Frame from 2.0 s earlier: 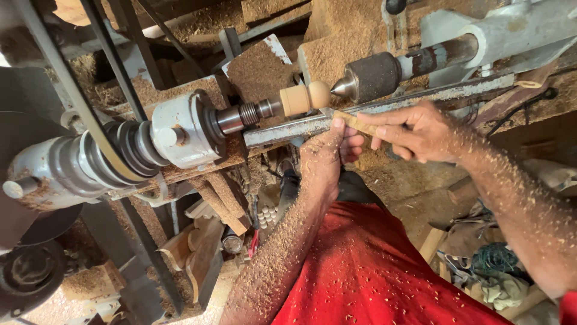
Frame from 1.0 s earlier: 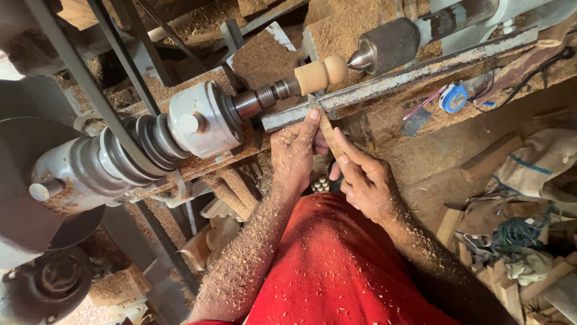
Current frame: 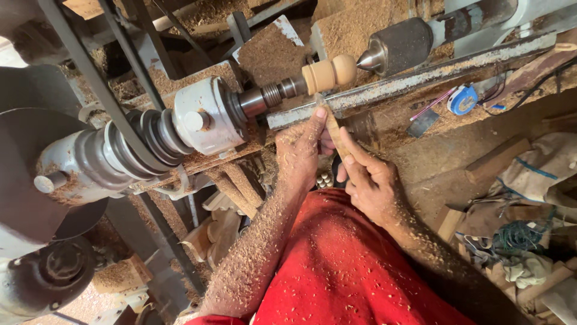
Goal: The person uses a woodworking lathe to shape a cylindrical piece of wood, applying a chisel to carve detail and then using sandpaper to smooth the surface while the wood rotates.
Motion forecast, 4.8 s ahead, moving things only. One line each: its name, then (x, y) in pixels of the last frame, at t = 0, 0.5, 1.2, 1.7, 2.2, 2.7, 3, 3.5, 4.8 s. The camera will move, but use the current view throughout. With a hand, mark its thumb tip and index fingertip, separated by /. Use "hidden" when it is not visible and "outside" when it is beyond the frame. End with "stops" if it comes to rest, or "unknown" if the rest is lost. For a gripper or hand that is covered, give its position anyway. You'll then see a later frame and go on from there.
flat metal turning chisel: (340, 143) (344, 142) (346, 138) (349, 133) (349, 134) (347, 133) (346, 134) (344, 133) (340, 137)
right hand: (347, 160)/(343, 131) (353, 159)/(346, 131) (355, 155)/(348, 126) (360, 147)/(350, 121) (361, 150)/(350, 124) (359, 151)/(349, 124) (356, 151)/(348, 124) (354, 152)/(346, 123) (347, 155)/(342, 125)

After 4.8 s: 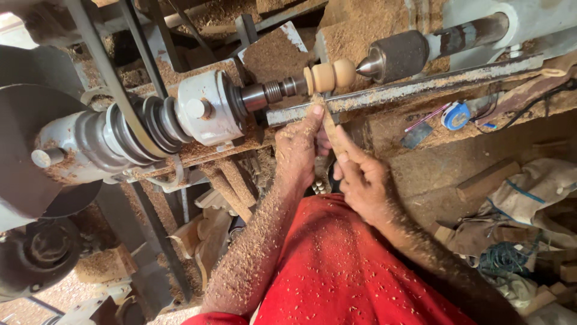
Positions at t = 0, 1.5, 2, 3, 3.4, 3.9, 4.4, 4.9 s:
flat metal turning chisel: (334, 139) (351, 132) (360, 143) (340, 138) (337, 131) (333, 129) (334, 131) (335, 139)
left hand: (316, 109)/(327, 125) (322, 106)/(334, 114) (336, 111)/(348, 123) (330, 110)/(336, 128) (331, 105)/(336, 128) (329, 100)/(334, 123) (330, 103)/(334, 122) (336, 125)/(339, 147)
right hand: (340, 157)/(337, 127) (363, 147)/(352, 120) (365, 151)/(356, 121) (343, 158)/(344, 129) (337, 155)/(341, 126) (333, 151)/(339, 124) (334, 152)/(340, 122) (336, 163)/(339, 128)

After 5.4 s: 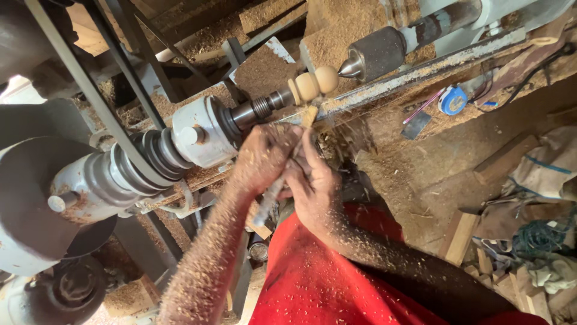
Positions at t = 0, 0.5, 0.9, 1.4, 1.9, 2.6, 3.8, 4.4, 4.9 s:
flat metal turning chisel: (288, 161) (326, 159) (343, 140) (327, 144) (328, 144) (321, 146) (292, 143) (335, 139) (312, 144)
left hand: (296, 131)/(295, 151) (326, 162)/(331, 166) (352, 158)/(355, 155) (330, 163)/(337, 161) (330, 164)/(339, 167) (322, 163)/(329, 163) (283, 158)/(291, 170) (341, 154)/(347, 144) (311, 160)/(318, 172)
right hand: (290, 165)/(308, 125) (329, 145)/(326, 141) (340, 122)/(336, 104) (327, 126)/(325, 111) (332, 134)/(332, 108) (325, 132)/(325, 111) (314, 142)/(315, 114) (334, 137)/(331, 107) (315, 143)/(318, 109)

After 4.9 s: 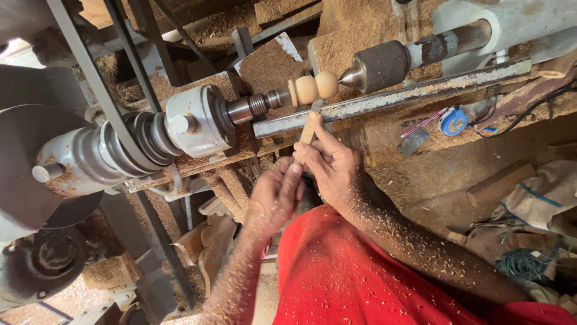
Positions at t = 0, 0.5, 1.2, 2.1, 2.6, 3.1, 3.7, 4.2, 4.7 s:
flat metal turning chisel: (302, 148) (286, 149) (327, 156) (326, 143) (324, 143) (350, 128) (358, 116) (355, 120) (334, 136)
left hand: (299, 165)/(305, 177) (277, 162)/(289, 171) (312, 127)/(320, 130) (303, 113)/(318, 130) (303, 113)/(317, 129) (315, 110)/(332, 121) (322, 105)/(339, 116) (320, 107)/(336, 116) (309, 113)/(322, 125)
right hand: (305, 148)/(313, 114) (299, 153)/(309, 118) (331, 167)/(328, 137) (333, 156)/(326, 133) (329, 156)/(323, 132) (360, 135)/(344, 116) (373, 120)/(354, 104) (369, 127)/(354, 111) (344, 146)/(334, 124)

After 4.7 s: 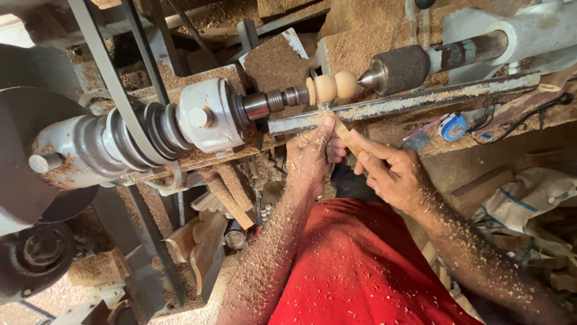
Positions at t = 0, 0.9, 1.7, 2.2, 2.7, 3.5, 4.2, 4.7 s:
flat metal turning chisel: (352, 146) (337, 153) (332, 152) (346, 149) (375, 132) (343, 160) (336, 162) (308, 155)
left hand: (328, 121)/(339, 133) (319, 125)/(327, 139) (316, 123)/(323, 138) (323, 122)/(331, 131) (341, 118)/(353, 131) (353, 189)/(351, 185) (337, 186)/(340, 184) (299, 174)/(303, 178)
right hand: (363, 158)/(354, 134) (342, 173)/(339, 145) (336, 171)/(333, 144) (355, 165)/(348, 138) (390, 140)/(372, 123) (351, 165)/(356, 143) (341, 159)/(344, 135) (317, 162)/(326, 129)

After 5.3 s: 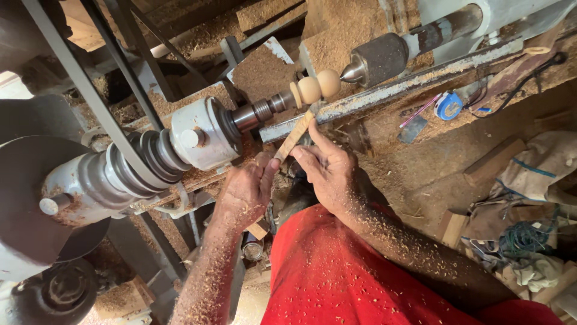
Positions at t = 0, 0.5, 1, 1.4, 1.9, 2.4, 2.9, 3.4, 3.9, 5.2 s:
flat metal turning chisel: (286, 147) (283, 144) (332, 149) (328, 151) (313, 152) (295, 150) (344, 158) (361, 149) (357, 146) (370, 131)
left hand: (275, 162)/(273, 161) (271, 161)/(270, 160) (337, 173)/(337, 171) (334, 171)/(338, 176) (311, 168)/(313, 174) (287, 162)/(293, 175) (352, 179)/(354, 190) (336, 118)/(349, 129) (333, 114)/(347, 129) (342, 109)/(356, 122)
right hand: (299, 151)/(309, 119) (297, 155)/(309, 120) (333, 151)/(335, 119) (330, 150)/(329, 119) (318, 151)/(321, 117) (310, 157)/(318, 120) (345, 154)/(345, 127) (356, 146)/(350, 123) (353, 142)/(347, 118) (370, 130)/(359, 113)

